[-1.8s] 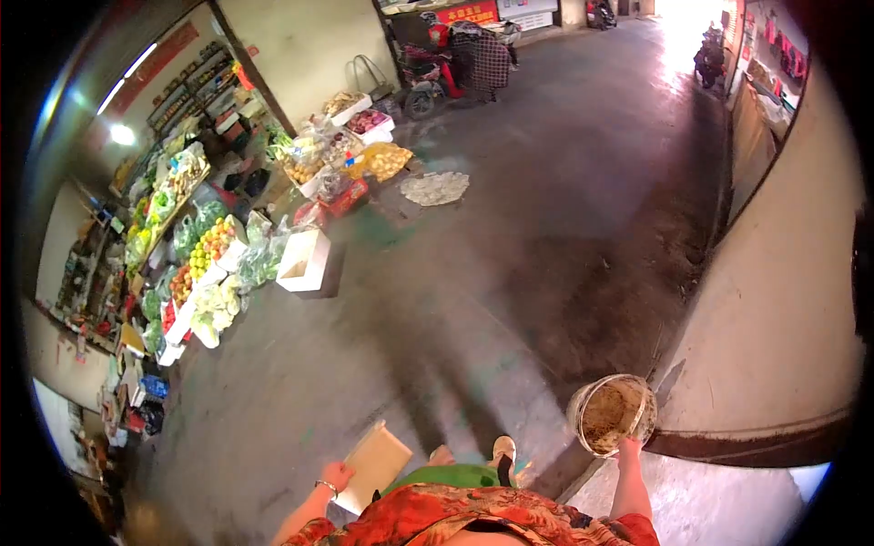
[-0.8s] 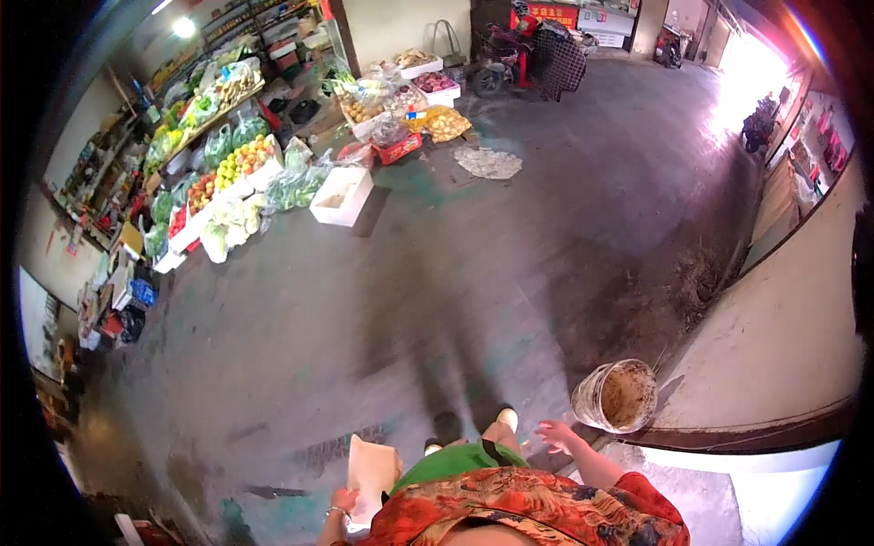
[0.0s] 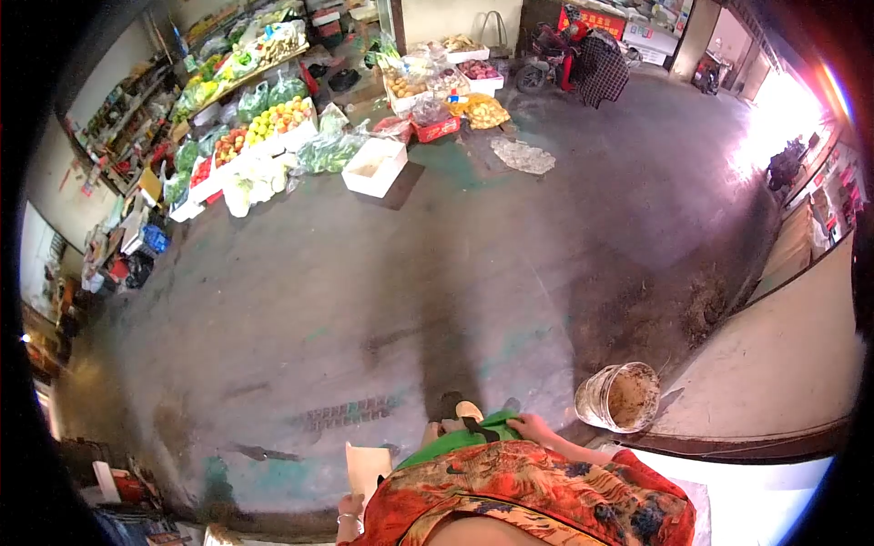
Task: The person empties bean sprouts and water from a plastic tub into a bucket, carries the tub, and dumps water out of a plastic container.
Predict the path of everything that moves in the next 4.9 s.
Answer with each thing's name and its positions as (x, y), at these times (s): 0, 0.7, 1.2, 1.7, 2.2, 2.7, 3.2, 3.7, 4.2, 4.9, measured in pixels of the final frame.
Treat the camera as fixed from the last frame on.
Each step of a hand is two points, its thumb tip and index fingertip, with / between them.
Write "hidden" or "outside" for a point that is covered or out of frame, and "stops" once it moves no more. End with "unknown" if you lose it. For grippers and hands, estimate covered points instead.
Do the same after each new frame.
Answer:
cream rectangular plastic tub: (367, 471) (358, 426) (379, 383) (335, 371) (273, 393) (229, 386) (183, 365) (153, 419) (167, 458) (205, 491)
left hand: (364, 497)/(356, 499) (383, 456)/(378, 461) (399, 450)/(397, 445) (357, 448)/(356, 442) (295, 463)/(293, 456) (253, 452)/(248, 441) (195, 416)/(174, 413) (177, 455)/(175, 459) (176, 468)/(180, 472) (203, 498)/(209, 500)
right hand: (507, 424)/(510, 423) (567, 356)/(567, 356) (445, 369)/(440, 375) (400, 366)/(395, 361) (324, 387)/(319, 375) (265, 376)/(261, 363) (209, 337)/(210, 339) (143, 381)/(147, 383) (197, 359)/(201, 360) (139, 361)/(141, 362)

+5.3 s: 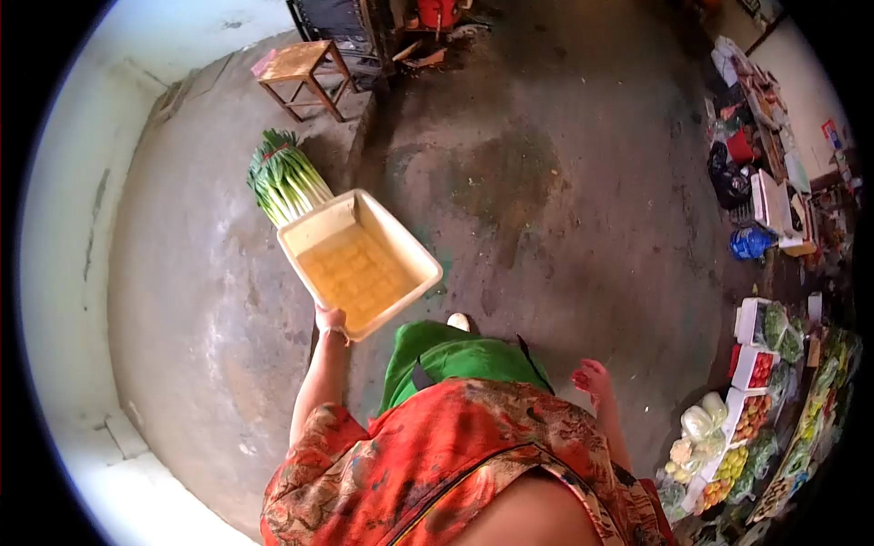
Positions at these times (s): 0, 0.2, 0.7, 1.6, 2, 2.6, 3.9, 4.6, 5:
cream rectangular plastic tub: (359, 265) (366, 273) (417, 226) (560, 113) (614, 124) (649, 126) (681, 92) (706, 87) (707, 94)
left hand: (322, 297)/(327, 291) (363, 292)/(358, 284) (420, 252)/(411, 250) (559, 117)/(549, 111) (616, 122)/(611, 116) (653, 115)/(651, 116) (694, 85)/(690, 85) (716, 74)/(711, 71) (715, 81)/(711, 78)
right hand: (583, 367)/(581, 362) (599, 370)/(595, 369) (633, 293)/(633, 288) (632, 287)/(630, 285) (688, 296)/(686, 296) (719, 255)/(716, 255) (757, 165)/(754, 167) (752, 111)/(749, 112) (745, 110)/(743, 111)

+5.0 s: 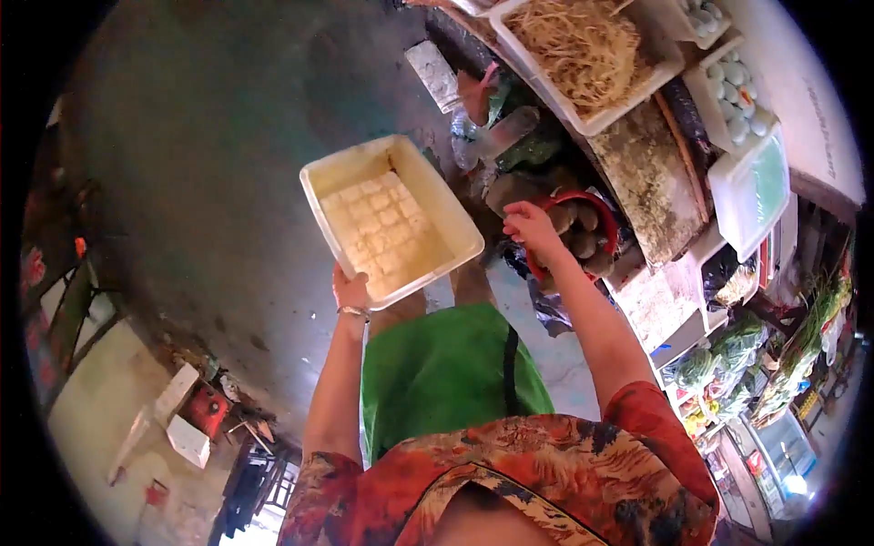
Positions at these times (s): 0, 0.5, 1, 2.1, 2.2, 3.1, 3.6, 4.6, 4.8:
cream rectangular plastic tub: (389, 221) (402, 179) stops
green clear plastic bottle with dark cap: (530, 150) (530, 150) (544, 160) (418, 207) (406, 203) (421, 206) (417, 211) (419, 213) (423, 218)
left hand: (363, 275)/(350, 255) (373, 215)/(366, 205) (413, 222)/(412, 210) (426, 200)/(424, 196) (423, 203)/(419, 195) (431, 219)/(421, 202) (434, 218)/(434, 211) (422, 206)/(423, 210) (423, 212)/(426, 217)
right hand: (510, 217)/(507, 210) (510, 162)/(511, 162) (516, 161)/(521, 158) (435, 227)/(437, 226) (442, 234)/(442, 237) (431, 188)/(438, 195) (431, 190)/(436, 197) (454, 222)/(465, 202) (443, 212)/(462, 198)

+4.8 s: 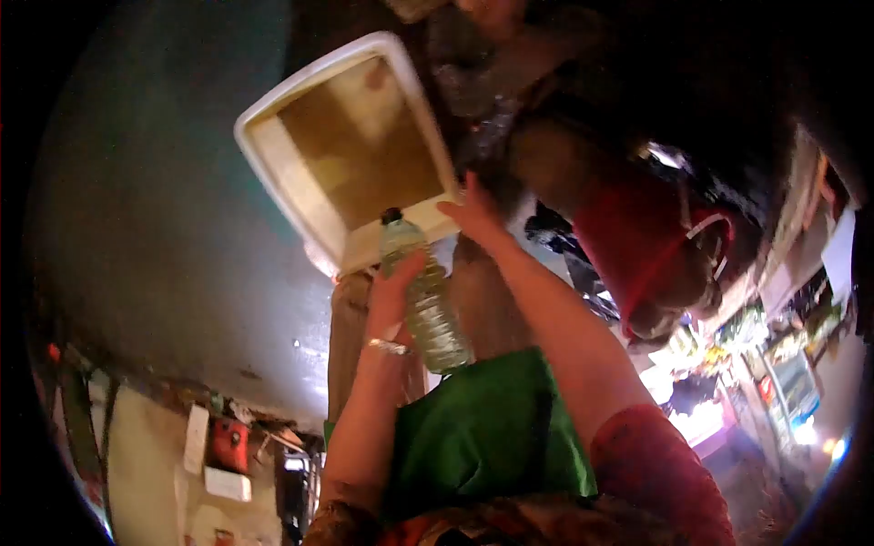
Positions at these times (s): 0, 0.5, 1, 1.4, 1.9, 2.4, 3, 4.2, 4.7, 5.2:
cream rectangular plastic tub: (352, 150) (332, 278) (643, 466) (710, 408) (740, 356) stops
green clear plastic bottle with dark cap: (423, 293) (415, 538) hidden outside outside outside (674, 528) (741, 450) (767, 425) (811, 380)
left hand: (416, 257)/(423, 256) outside/(412, 463) unknown
right hand: (444, 205)/(471, 172) (450, 382)/(454, 365) (572, 535)/(564, 521) (666, 449)/(663, 446) (718, 381)/(710, 379) (592, 446)/(590, 439) (576, 480)/(575, 472) (650, 440)/(649, 435) (705, 406)/(705, 402) (773, 350)/(771, 342)

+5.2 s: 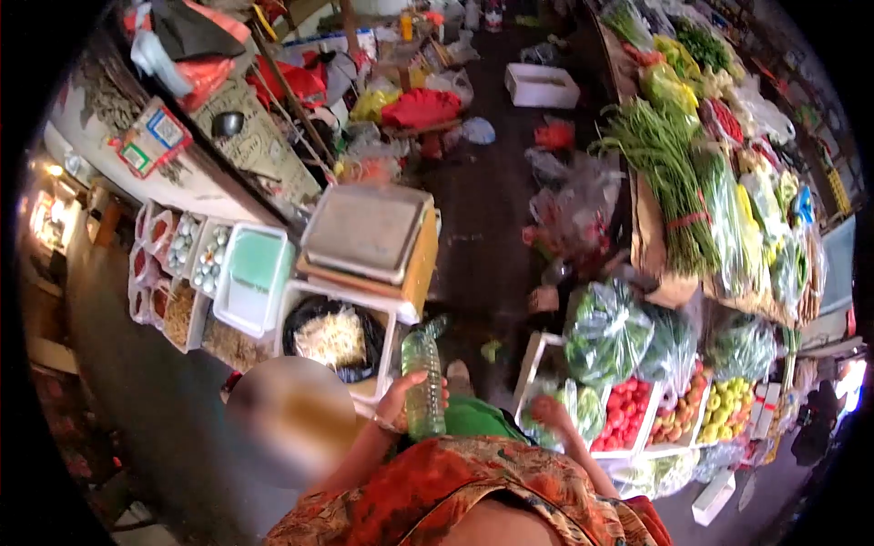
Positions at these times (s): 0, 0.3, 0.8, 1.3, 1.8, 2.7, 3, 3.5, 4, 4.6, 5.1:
green clear plastic bottle with dark cap: (422, 382) (418, 299) (454, 168) (459, 76) (421, 56) (409, 19) (424, 28) (441, 33) (468, 45) (489, 41) (470, 35)
left hand: (423, 374)/(440, 376) (420, 291)/(433, 292) (458, 160)/(461, 163) (464, 68)/(460, 76) (421, 52)/(429, 57) (410, 13)/(414, 20) (419, 21)/(418, 32) (433, 25)/(428, 38) (458, 36)/(452, 49) (484, 34)/(478, 51) (468, 32)/(462, 36)
right hand: (539, 405)/(534, 398) (517, 362)/(518, 342) (529, 259)/(519, 243) (552, 186)/(546, 187) (504, 114)/(503, 120) (479, 58)/(477, 64) (456, 57)/(454, 63) (445, 70)/(443, 76) (438, 85)/(436, 92) (416, 76)/(415, 84) (421, 65)/(421, 71)

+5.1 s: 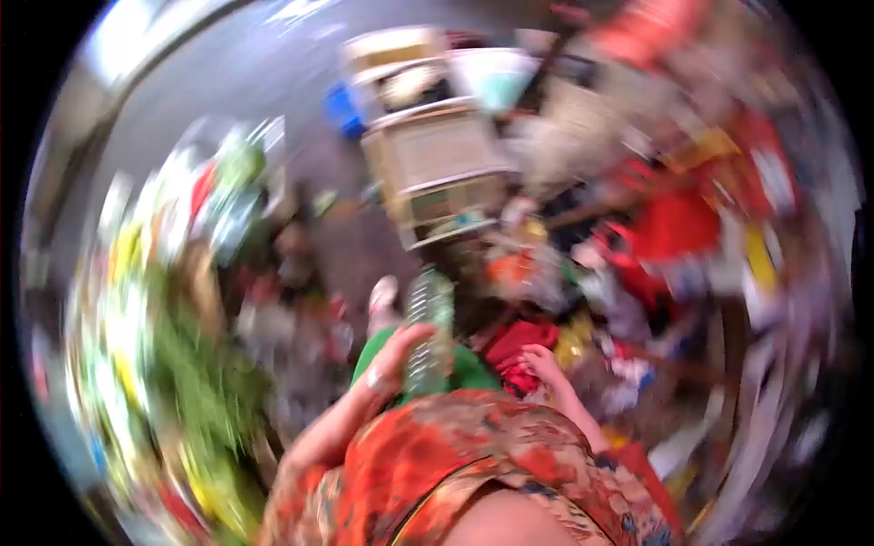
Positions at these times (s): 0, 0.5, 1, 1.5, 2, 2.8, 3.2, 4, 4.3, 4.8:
green clear plastic bottle with dark cap: (429, 332) (538, 357) (553, 358) (555, 357) (555, 366) (566, 371) (574, 374) (440, 252) (341, 170) (306, 96)
cleaver with wooden handle: hidden hidden hidden hidden hidden (677, 523) (622, 448) (536, 286) (457, 174) (394, 75)
left hand: (429, 328)/(444, 333) (547, 344)/(539, 353) (564, 348)/(551, 362) (563, 352)/(553, 370) (567, 352)/(556, 367) (588, 358)/(566, 376) (590, 360)/(571, 374) (438, 251)/(447, 259) (337, 168)/(354, 172) (306, 91)/(320, 94)
right hand: (526, 353)/(522, 348) (594, 424)/(598, 417) (698, 520)/(713, 525) (699, 515)/(709, 518) (699, 512)/(705, 516) (658, 529)/(661, 535) (593, 476)/(588, 477) (529, 326)/(526, 329) (446, 219)/(446, 223) (384, 90)/(381, 96)

